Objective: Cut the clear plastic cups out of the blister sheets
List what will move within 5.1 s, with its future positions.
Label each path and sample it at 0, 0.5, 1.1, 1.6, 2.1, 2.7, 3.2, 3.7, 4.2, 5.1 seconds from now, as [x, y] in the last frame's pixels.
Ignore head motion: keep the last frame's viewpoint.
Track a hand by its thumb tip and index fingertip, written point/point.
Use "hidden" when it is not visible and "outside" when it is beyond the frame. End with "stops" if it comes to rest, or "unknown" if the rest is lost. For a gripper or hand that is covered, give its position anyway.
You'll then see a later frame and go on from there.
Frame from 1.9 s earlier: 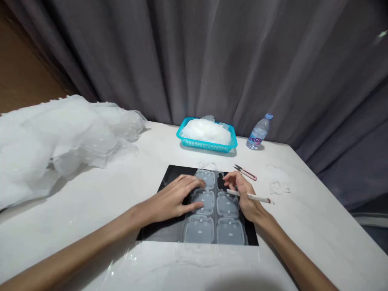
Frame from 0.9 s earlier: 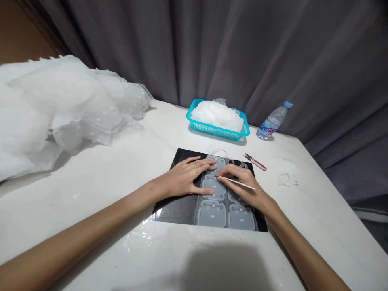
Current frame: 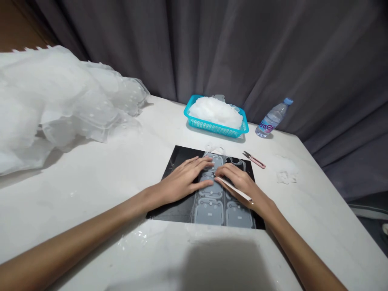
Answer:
white craft knife: [235, 190] [242, 170] [255, 176] [220, 180] [232, 173] [231, 167] [237, 167] [240, 165] [240, 165] [239, 178]
clear plastic cup: [214, 163] [216, 153] [203, 190] [206, 192] [205, 182] [207, 185] [210, 181] [210, 180] [211, 179] [206, 170]
left hand: [215, 184]/[215, 164] [211, 190]/[212, 187] [212, 170]/[211, 169] [212, 179]/[208, 167] [207, 170]/[209, 172] [212, 180]/[212, 181] [203, 153]/[221, 166] [194, 144]/[220, 164] [194, 145]/[221, 165] [195, 145]/[214, 155]
right hand: [218, 179]/[214, 180] [229, 150]/[220, 153] [232, 162]/[217, 174] [205, 171]/[208, 176] [219, 161]/[216, 167] [227, 158]/[227, 162] [236, 154]/[234, 158] [238, 153]/[235, 159] [238, 153]/[235, 160] [228, 162]/[220, 168]

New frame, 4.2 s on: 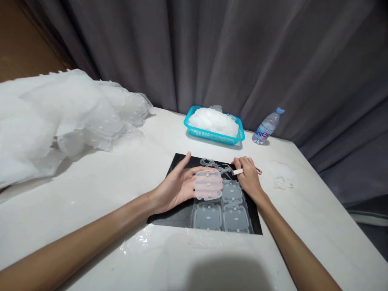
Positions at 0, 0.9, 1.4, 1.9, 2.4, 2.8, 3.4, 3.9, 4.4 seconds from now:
white craft knife: [238, 171] [236, 184] [236, 199] [237, 178] [235, 177] [258, 173] [232, 197] [228, 199] [232, 200]
clear plastic cup: [209, 184] [204, 176] [208, 176] [201, 168] [204, 119] hidden hidden hidden hidden
left hand: [193, 153]/[218, 171] [194, 153]/[212, 162] [206, 177]/[217, 166] [206, 166]/[211, 162] [214, 120]/[212, 115] [211, 212]/[215, 188] [208, 203]/[205, 187] stops
right hand: [235, 159]/[233, 167] [226, 169]/[218, 174] [220, 179]/[221, 168] [233, 161]/[232, 164] [233, 161]/[230, 164] [256, 156]/[236, 159] [213, 195]/[214, 197] [210, 195]/[210, 197] [215, 196]/[213, 199]

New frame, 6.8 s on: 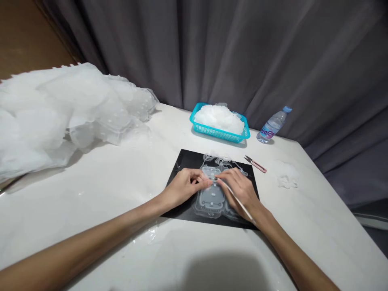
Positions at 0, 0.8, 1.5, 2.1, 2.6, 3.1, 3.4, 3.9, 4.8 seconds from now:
white craft knife: [236, 200] [263, 187] [238, 170] [243, 188] [251, 186] [256, 196] [257, 200] [260, 198] [258, 170]
clear plastic cup: [210, 179] [216, 192] [225, 189] [216, 180] [219, 181] [221, 184] [222, 184] [226, 174] [218, 184]
left hand: [215, 182]/[208, 188] [214, 181]/[213, 174] [215, 196]/[217, 202] [213, 169]/[206, 172] [215, 170]/[221, 175] [215, 171]/[216, 178] [212, 170]/[214, 178] [209, 173]/[220, 178] [214, 174]/[220, 182]
right hand: [222, 177]/[218, 175] [234, 176]/[219, 183] [224, 166]/[226, 173] [226, 173]/[224, 172] [226, 176]/[225, 178] [225, 184]/[224, 182] [223, 187]/[223, 184] [231, 181]/[229, 177] [227, 177]/[230, 179]

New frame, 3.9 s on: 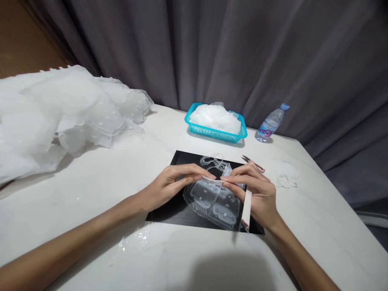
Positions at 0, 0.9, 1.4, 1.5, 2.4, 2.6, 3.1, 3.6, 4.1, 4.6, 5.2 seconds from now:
white craft knife: [247, 208] [248, 175] [236, 169] [234, 169] [222, 171] [212, 176] stops
pink thread snips: [254, 164] [254, 164] [254, 164] [254, 164] [254, 164] [254, 164] [251, 162] [231, 168] [210, 179] [206, 182] [205, 183]
clear plastic cup: [212, 180] [207, 190] [210, 186] [210, 185] [207, 178] [197, 182] stops
left hand: [202, 177]/[213, 181] [208, 177]/[215, 185] [206, 174]/[210, 180] [206, 174]/[210, 180] [210, 188]/[206, 174] [210, 187]/[206, 180] [210, 190]/[203, 182] [208, 186]/[205, 180] [205, 181]/[202, 177] [206, 185]/[205, 182] [206, 185]/[205, 181]
right hand: [226, 185]/[222, 180] [221, 180]/[225, 183] [221, 175]/[222, 172] [220, 176]/[219, 171] [226, 173]/[221, 172] [239, 165]/[235, 165] [254, 162]/[252, 166] [229, 170]/[229, 171] [224, 184]/[211, 176] stops

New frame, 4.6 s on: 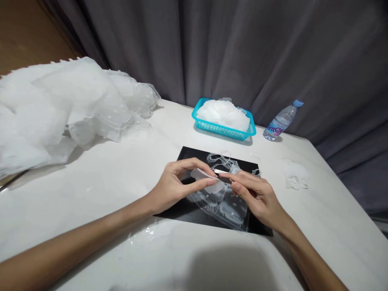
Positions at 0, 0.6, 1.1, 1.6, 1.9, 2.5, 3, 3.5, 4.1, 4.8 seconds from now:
pink thread snips: [228, 179] [227, 180] [227, 181] [226, 181] [229, 178] [227, 181] [227, 180] [228, 179] [252, 160] [251, 163]
right hand: [232, 185]/[219, 174] [232, 185]/[219, 172] [233, 186]/[220, 173] [233, 187]/[219, 172] [237, 184]/[223, 171] [234, 187]/[221, 173] [233, 186]/[220, 172] [235, 184]/[221, 175] [251, 161]/[243, 159] [241, 165]/[239, 169]

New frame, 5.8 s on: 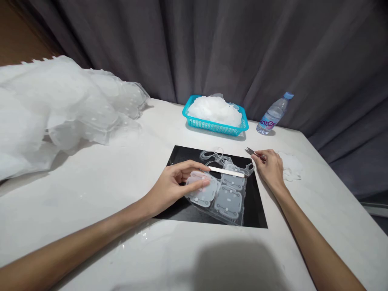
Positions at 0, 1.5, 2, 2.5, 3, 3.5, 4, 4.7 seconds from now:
white craft knife: [227, 171] [244, 155] [251, 141] [248, 169] [241, 191] [234, 195] [227, 195] [230, 198]
clear plastic blister sheet: [219, 192] [219, 192] [216, 191] [190, 191] [194, 194] stops
left hand: [209, 184]/[209, 174] [227, 162]/[222, 153] [211, 194]/[209, 170] [196, 201]/[181, 180] [211, 202]/[213, 175] [206, 197]/[209, 180] [206, 199]/[209, 179] [208, 194]/[211, 167]
right hand: [254, 153]/[254, 155] [238, 157]/[240, 158] [246, 154]/[247, 156] [226, 174]/[226, 178] [218, 189]/[217, 191] [214, 189]/[211, 191] [211, 190]/[208, 192] [214, 192]/[211, 191]

